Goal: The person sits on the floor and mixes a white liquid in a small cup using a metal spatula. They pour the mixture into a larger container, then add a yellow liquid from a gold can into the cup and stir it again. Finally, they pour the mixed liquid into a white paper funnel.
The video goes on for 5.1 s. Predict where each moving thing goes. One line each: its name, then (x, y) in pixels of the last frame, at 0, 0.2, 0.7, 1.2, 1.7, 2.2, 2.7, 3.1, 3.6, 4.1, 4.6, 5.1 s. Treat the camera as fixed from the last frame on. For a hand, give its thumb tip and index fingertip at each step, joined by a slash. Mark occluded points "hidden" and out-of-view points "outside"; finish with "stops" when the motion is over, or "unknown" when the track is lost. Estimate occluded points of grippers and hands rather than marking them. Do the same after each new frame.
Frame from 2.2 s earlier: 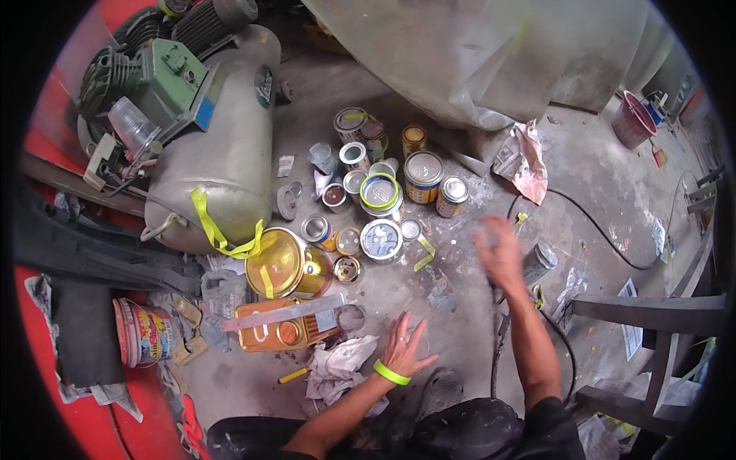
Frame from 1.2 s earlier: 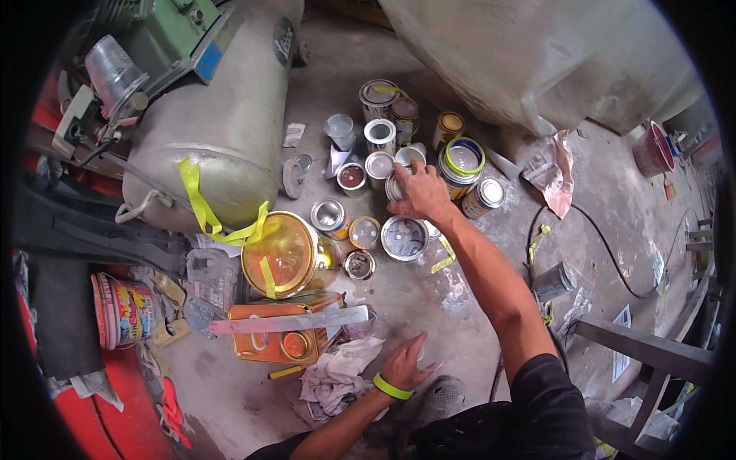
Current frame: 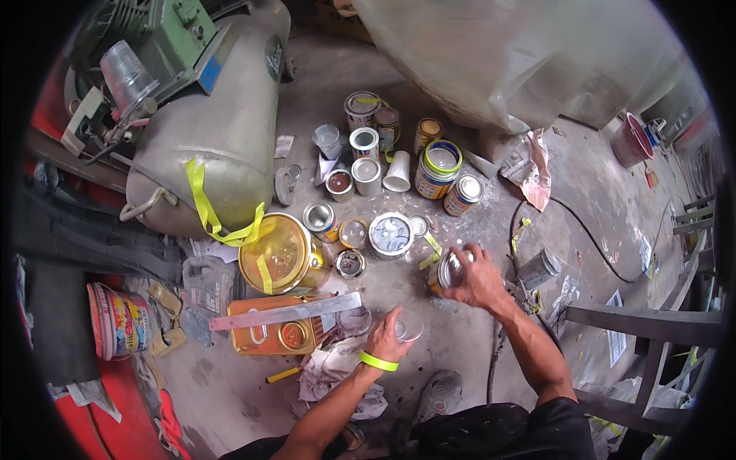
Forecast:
round metal paint can lid: (454, 269) (452, 280) (453, 276) (454, 275) (451, 283) (457, 278) (458, 280) (430, 286) (394, 293) (409, 287) stops
clear plastic cup: (406, 327) (409, 325) (414, 325) (423, 326) (442, 327) (462, 328) hidden hidden hidden (459, 336) (422, 361) (357, 430)
long flat metal spatula: (285, 313) (285, 313) (285, 313) (285, 313) (285, 313) (285, 313) (285, 313) (285, 313) (285, 313) (285, 313) (275, 313) (303, 243)
left hand: (413, 338)/(398, 306) (415, 338)/(401, 304) (423, 337)/(405, 305) (433, 343)/(415, 305) (450, 309)/(425, 262) (464, 309)/(436, 259) (465, 306)/(438, 258) (464, 308)/(455, 259) (368, 278)/(385, 275) (422, 336)/(408, 315) (427, 382)/(418, 349) (347, 451)/(366, 406)
right hand: (449, 295)/(455, 248) (437, 296)/(447, 261) (429, 286)/(443, 260) (427, 281)/(445, 260) (435, 273)/(453, 257) (451, 281)/(458, 258) (452, 278)/(457, 255) (456, 268)/(460, 261) (483, 336)/(495, 332) (458, 351)/(464, 343) (310, 328)/(302, 318) (337, 276)/(330, 260)

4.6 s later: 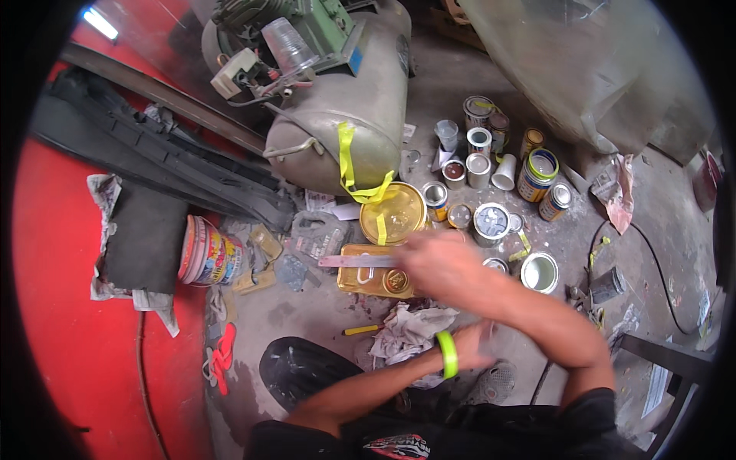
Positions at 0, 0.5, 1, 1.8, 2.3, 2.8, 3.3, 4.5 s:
clear plastic cup: (492, 340) (427, 373) (437, 341) (437, 341) (438, 337) (437, 311) (440, 297) (437, 304)
long flat metal spatula: (385, 261) (419, 212) (550, 283) (541, 277) (548, 275) (539, 271) (547, 273) (548, 264)
left hand: (491, 361)/(492, 330) (409, 392)/(440, 355) (420, 368)/(446, 331) (419, 367)/(442, 328) (425, 368)/(442, 325) (430, 348)/(447, 299) (436, 335)/(445, 279) (436, 335)/(441, 288)
right hand: (417, 273)/(413, 263) (446, 240)/(443, 226) (552, 292)/(553, 276) (540, 288)/(541, 285) (547, 276)/(549, 273) (536, 278)/(540, 280) (551, 274)/(551, 266) (545, 275)/(547, 276)

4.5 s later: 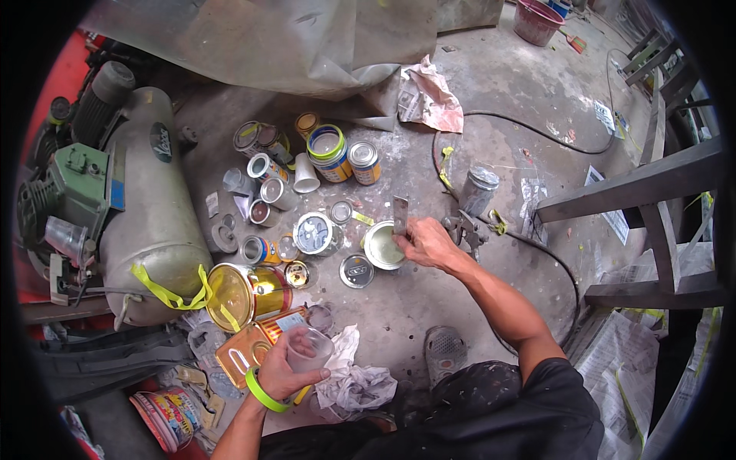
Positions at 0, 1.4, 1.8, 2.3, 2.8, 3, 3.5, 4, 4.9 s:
clear plastic cup: (308, 350) (310, 351) (311, 351) (316, 355) (321, 358) (322, 360) (328, 359) (324, 354) (318, 357)
long flat metal spatula: (400, 221) (400, 227) (403, 229) (405, 226) (410, 223) (410, 225) (417, 217) (417, 216) (405, 221)
left hand: (328, 376)/(305, 331) (330, 379)/(309, 333) (328, 377)/(309, 333) (330, 381)/(314, 336) (336, 384)/(328, 346) (332, 384)/(335, 345) (343, 387)/(335, 346) (337, 387)/(326, 339) (334, 383)/(321, 340)
right hand: (398, 239)/(403, 237) (395, 235)/(396, 227) (395, 238)/(404, 238) (397, 242)/(402, 239) (406, 226)/(412, 223) (400, 235)/(405, 234) (408, 229)/(415, 227) (404, 224)/(408, 220) (396, 235)/(404, 237)

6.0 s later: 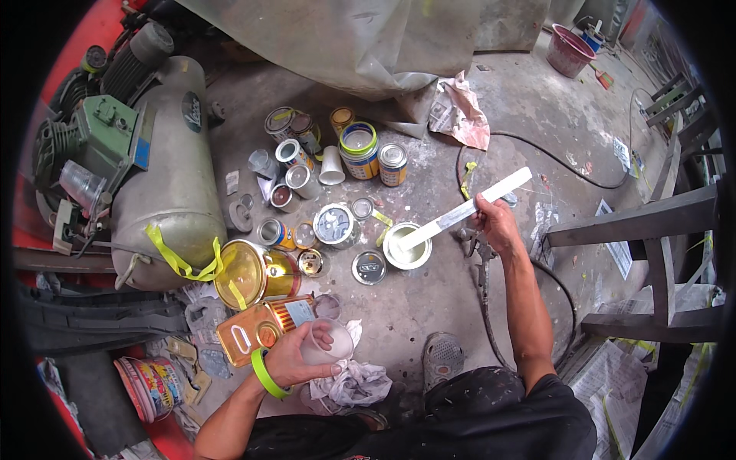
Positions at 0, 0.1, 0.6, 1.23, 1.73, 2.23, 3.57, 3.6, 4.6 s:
long flat metal spatula: (465, 210) (464, 210) (454, 218) (426, 226) (427, 235) (422, 232) (429, 223) stops
right hand: (477, 195)/(473, 207) (477, 194)/(473, 206) (438, 226)/(439, 225) (421, 237)/(426, 237) (416, 239)/(417, 234) (411, 238)/(424, 243) (416, 233)/(428, 240) (414, 232)/(427, 239) (421, 233)/(432, 239)

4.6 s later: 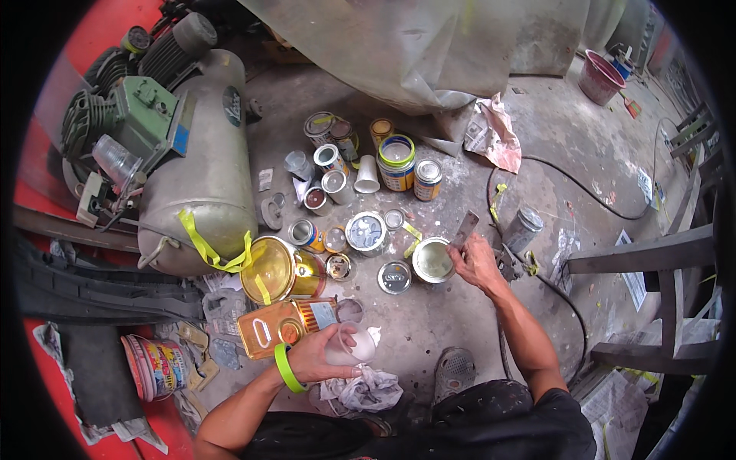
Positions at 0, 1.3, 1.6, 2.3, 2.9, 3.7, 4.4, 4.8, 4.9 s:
clear plastic cup: (350, 346) (301, 385) (288, 385) (259, 383) (266, 384) stops
small tin of yellowish liquid: (337, 186) (337, 186) (339, 185) (346, 202) (340, 198) (340, 198) (342, 204) (344, 193) (343, 192)
small translucent tin cover: (333, 181) (333, 181) (337, 182) (348, 200) (352, 190) (366, 165) (342, 200) (345, 190) (344, 189)
left hand: (357, 376)/(353, 333) (317, 414)/(287, 366) (271, 415)/(235, 377) (280, 415)/(239, 375) (283, 426)/(245, 377) stops
right hand: (448, 249)/(458, 255) (333, 202)/(346, 184) (335, 200)/(344, 169) (359, 213)/(350, 190) (342, 204)/(356, 175) (355, 169)/(369, 160) (345, 220)/(347, 200) (344, 207)/(349, 190) (344, 206)/(349, 188)

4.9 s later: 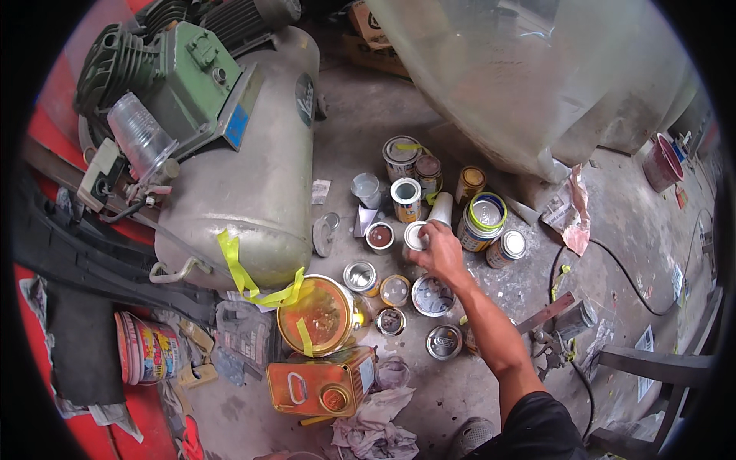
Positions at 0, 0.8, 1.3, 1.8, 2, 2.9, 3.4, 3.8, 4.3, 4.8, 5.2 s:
can of white paint: (473, 339) (473, 339) (473, 339) (473, 339) (473, 339) (486, 330) (484, 327) (480, 310) (498, 324) (514, 351) (508, 361)
clear plastic cup: (305, 457) outside (417, 431) (419, 395) (423, 397) (413, 393) (410, 386) (411, 383) (416, 377) (446, 379) (452, 380)
long flat metal spatula: (537, 317) (537, 317) (537, 317) (537, 317) (537, 317) (531, 310) (536, 311) (534, 294) (552, 301) (577, 326) (534, 351)
left hand: outside/(284, 453) outside (418, 455)/(419, 407) (424, 419)/(421, 375) (431, 417)/(424, 375) (422, 418)/(413, 371) (421, 409)/(411, 365) (420, 408)/(411, 364) (427, 401)/(415, 358) (451, 403)/(443, 355) (459, 406)/(448, 356)
right hand: (413, 255)/(423, 235) (422, 272)/(427, 252) (510, 363)/(515, 359) (535, 331)/(537, 335) (533, 333)/(536, 334) (473, 366)/(507, 313) (469, 361)/(509, 307) (464, 332)/(511, 293) (482, 354)/(526, 299) (501, 389)/(538, 330) (495, 404)/(501, 359)

